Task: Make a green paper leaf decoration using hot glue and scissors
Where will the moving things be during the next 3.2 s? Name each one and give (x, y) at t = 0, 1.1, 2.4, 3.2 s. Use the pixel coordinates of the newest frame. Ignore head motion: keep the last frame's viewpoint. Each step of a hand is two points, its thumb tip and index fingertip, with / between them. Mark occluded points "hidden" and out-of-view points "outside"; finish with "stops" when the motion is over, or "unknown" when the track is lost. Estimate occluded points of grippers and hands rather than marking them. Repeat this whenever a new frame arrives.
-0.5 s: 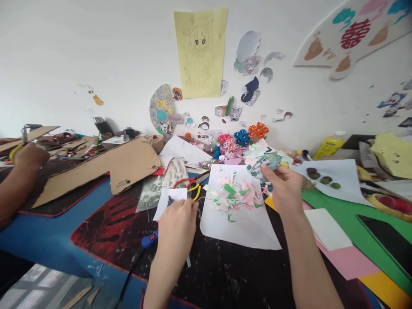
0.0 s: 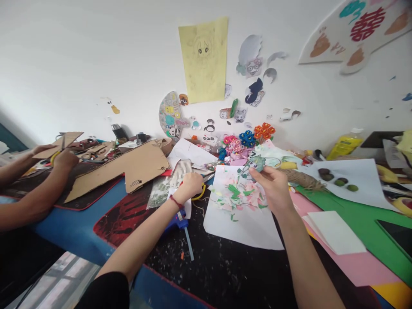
green patterned paper cutout: (252, 167) (275, 164) (278, 174) (274, 177)
scissors with red and yellow handles: hidden (215, 164) (229, 182) (230, 184)
right hand: (249, 169)/(251, 173) (264, 165)/(267, 162) (257, 176)/(262, 172) (255, 178)/(256, 174)

